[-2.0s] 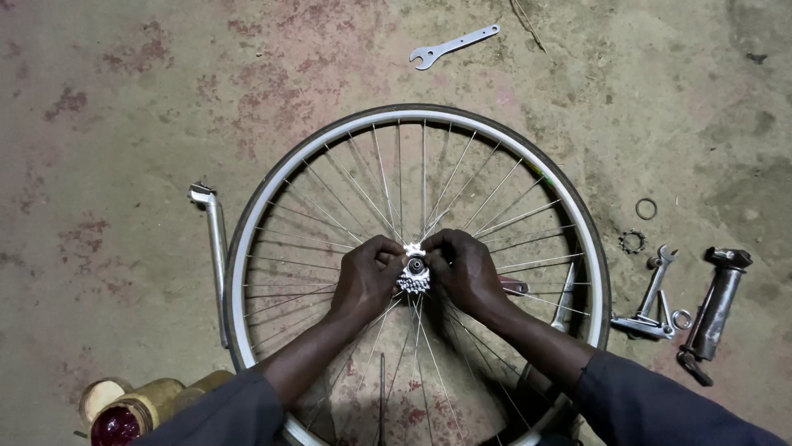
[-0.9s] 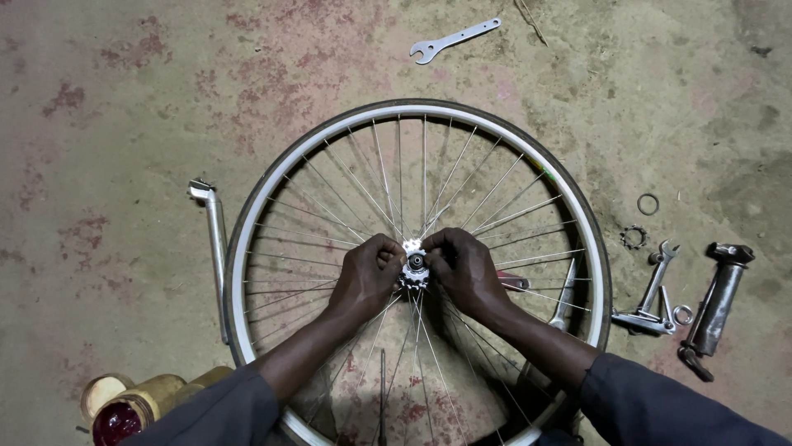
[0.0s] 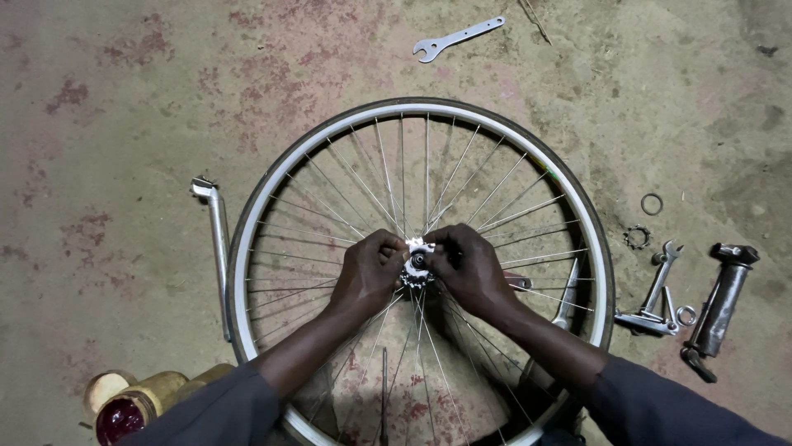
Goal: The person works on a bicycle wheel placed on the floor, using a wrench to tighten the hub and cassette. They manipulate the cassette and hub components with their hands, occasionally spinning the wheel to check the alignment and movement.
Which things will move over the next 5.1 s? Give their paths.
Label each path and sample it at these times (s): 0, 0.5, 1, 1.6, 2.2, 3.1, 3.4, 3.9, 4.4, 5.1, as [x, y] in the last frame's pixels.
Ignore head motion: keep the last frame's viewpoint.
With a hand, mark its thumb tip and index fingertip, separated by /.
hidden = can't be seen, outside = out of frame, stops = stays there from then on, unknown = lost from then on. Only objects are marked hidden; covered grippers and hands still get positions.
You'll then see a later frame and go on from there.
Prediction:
bicycle wheel with cassette: [420, 278] [416, 276] [419, 279] [421, 278] [422, 279] [421, 277] [418, 280] [418, 277] [424, 262] [456, 290]
silver cassette sprocket: [421, 258] [445, 286] [436, 300] [437, 291] [436, 303] [436, 312] [434, 310] [444, 305] [453, 306] [571, 376]
left hand: [406, 258]/[406, 254] [412, 274]/[406, 247] [412, 274]/[410, 258] [407, 263]/[402, 257] [407, 267]/[413, 254] [412, 273]/[410, 260] [417, 282]/[415, 260] [400, 285]/[413, 253] [380, 282]/[385, 233] [389, 303]/[399, 255]
right hand: [428, 260]/[427, 244] [438, 307]/[442, 266] [430, 324]/[434, 283] [426, 311]/[428, 266] [428, 327]/[427, 287] [434, 333]/[430, 292] [431, 326]/[427, 293] [438, 327]/[442, 286] [440, 324]/[442, 287] [595, 419]/[546, 350]

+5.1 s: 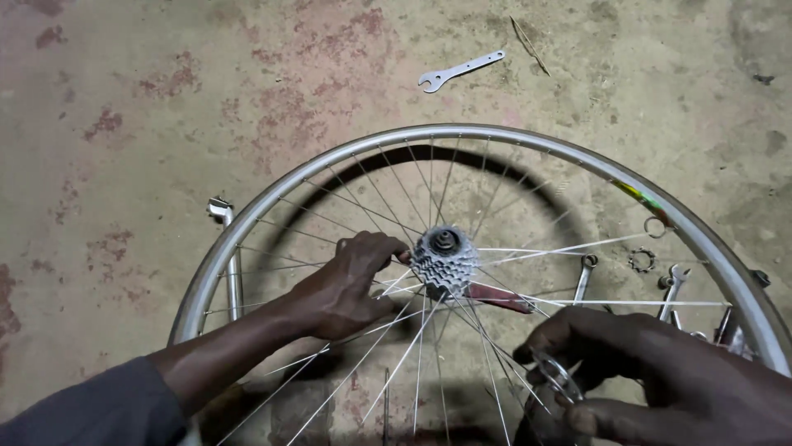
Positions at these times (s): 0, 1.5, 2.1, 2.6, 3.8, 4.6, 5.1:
silver cassette sprocket: [559, 378] [487, 282] [472, 286] [452, 284] stops
left hand: [392, 307]/[403, 263] [406, 316]/[431, 278] [402, 315]/[419, 277] [428, 281]/[430, 266] [431, 279]/[426, 283] stops
right hand: [581, 420]/[537, 353] [478, 306]/[487, 258] [460, 303]/[469, 259] [452, 304]/[446, 265] [454, 301]/[449, 266] stops

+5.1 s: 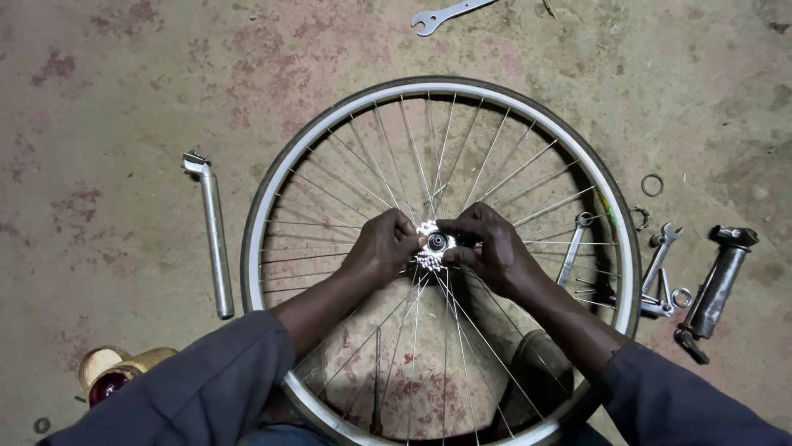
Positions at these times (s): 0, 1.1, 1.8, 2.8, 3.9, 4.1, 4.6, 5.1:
bicycle wheel with cassette: [439, 259] [437, 263] [432, 263] [410, 254] [415, 242] [412, 239] [412, 239] [388, 217]
silver cassette sprocket: [436, 242] [437, 246] [442, 256] [433, 250] [430, 245] [428, 245] [428, 245] [369, 219]
left hand: [418, 241]/[408, 239] [427, 247]/[400, 250] [431, 260]/[409, 259] [422, 249]/[394, 261] [421, 246]/[387, 255] [418, 247]/[391, 254] [418, 247]/[395, 250] [356, 222]/[359, 220]
right hand: [442, 257]/[439, 227] [443, 263]/[436, 232] [454, 270]/[444, 238] [669, 203]/[680, 194] [735, 288]/[731, 282] [710, 298]/[714, 290] [681, 297]/[686, 289] [689, 287]/[701, 278]

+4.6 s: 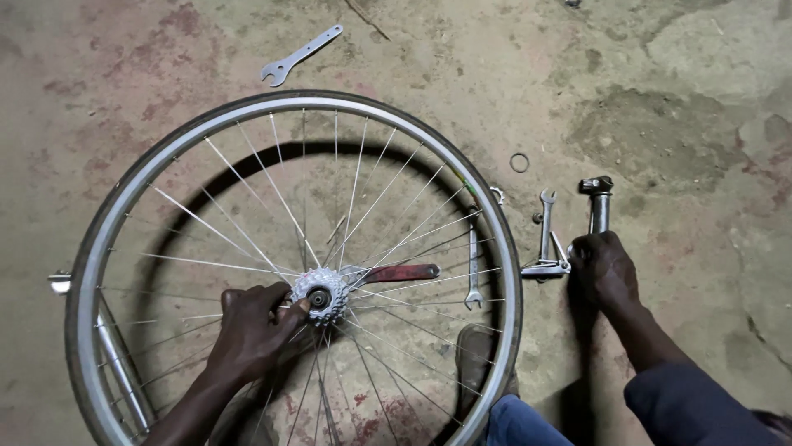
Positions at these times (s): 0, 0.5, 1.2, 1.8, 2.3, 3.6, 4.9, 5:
bicycle wheel with cassette: [301, 299] [270, 284] [257, 287] [289, 294] [292, 291] [304, 300] [305, 309] [305, 310]
silver cassette sprocket: [319, 299] [250, 294] [259, 291] [307, 294] [311, 296] [313, 288] [304, 293] [303, 294]
left hand: [306, 306]/[290, 313] [234, 304]/[241, 297] [242, 305]/[240, 300] [296, 302]/[273, 320] [298, 304]/[279, 320] [297, 297]/[286, 293] [282, 275]/[284, 305] [285, 271]/[279, 308]
right hand: [574, 258]/[577, 249] [575, 249]/[583, 237] [600, 241]/[621, 239] [597, 245]/[614, 232] [623, 230]/[635, 228] [337, 292]/[334, 269] [485, 211]/[493, 204] [490, 207]/[491, 195]

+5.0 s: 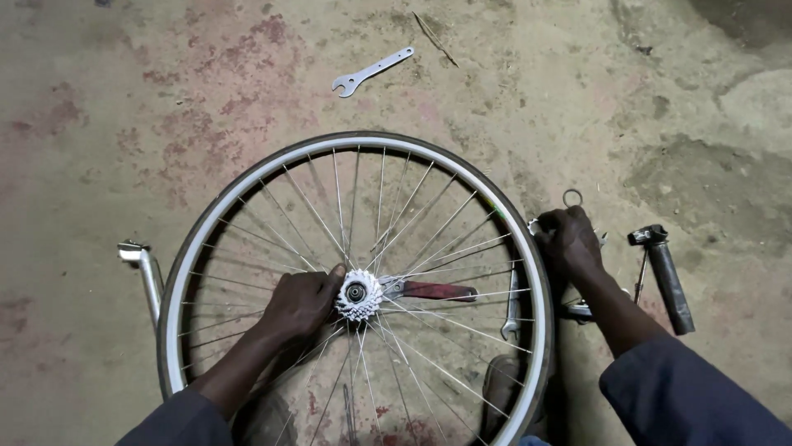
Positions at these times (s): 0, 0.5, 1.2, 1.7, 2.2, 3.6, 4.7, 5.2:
bicycle wheel with cassette: [355, 308] [364, 292] [365, 269] [367, 267] [363, 262] [362, 270] [380, 290] [373, 275]
silver cassette sprocket: [355, 292] [375, 296] hidden hidden hidden hidden hidden hidden
small toothed sprocket: [538, 228] [568, 218] [418, 299] [421, 296] [407, 301] [389, 302] [435, 258] [443, 264]
left hand: [345, 268]/[329, 303] [349, 272]/[334, 317] [366, 314]/[352, 313] [372, 309]/[346, 315] [353, 292]/[339, 311] [355, 286]/[340, 315] [361, 273]/[351, 295] [366, 258]/[354, 308]
right hand: [542, 234]/[544, 223] [576, 223]/[580, 203] [417, 295]/[408, 282] [430, 292]/[422, 277] [416, 299]/[405, 281] [402, 310]/[404, 297] [450, 270]/[449, 256] [453, 276]/[442, 245]

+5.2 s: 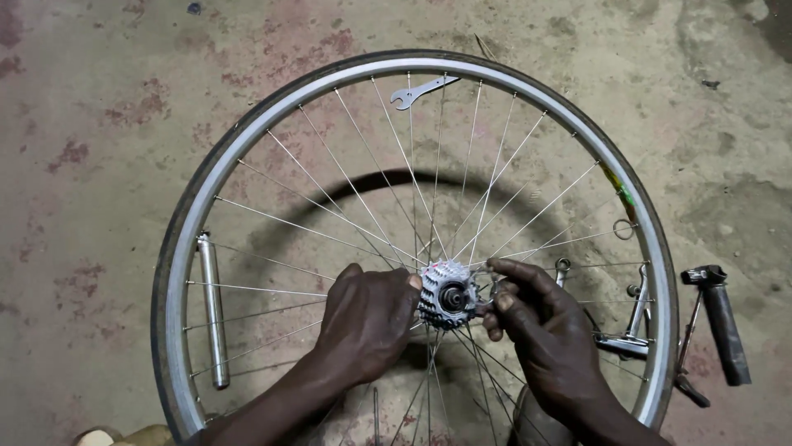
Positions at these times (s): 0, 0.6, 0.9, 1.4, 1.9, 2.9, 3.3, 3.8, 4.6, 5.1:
bicycle wheel with cassette: [421, 291] [418, 280] [418, 286] [430, 283] [431, 263] [421, 258] [425, 259] stops
small toothed sprocket: [483, 285] [499, 296] [488, 294] [498, 288] [478, 293] [466, 297] [466, 297] [468, 298] [470, 299] [475, 296]
left hand: [417, 274]/[397, 322] [425, 292]/[398, 319] [411, 279]/[396, 318] [414, 282]/[410, 311] [421, 285]/[421, 313] [425, 286]/[421, 325] [430, 289]/[423, 322] [432, 296]/[425, 316] [433, 294]/[423, 322] [431, 293]/[423, 323]
right hand: [500, 300]/[490, 267] [512, 296]/[505, 281] [505, 304]/[499, 300] [515, 294]/[512, 286] [500, 299]/[499, 293] [487, 313]/[489, 299] [485, 307]/[487, 291] [486, 306]/[486, 288] [490, 305]/[488, 286] [500, 297]/[482, 283]

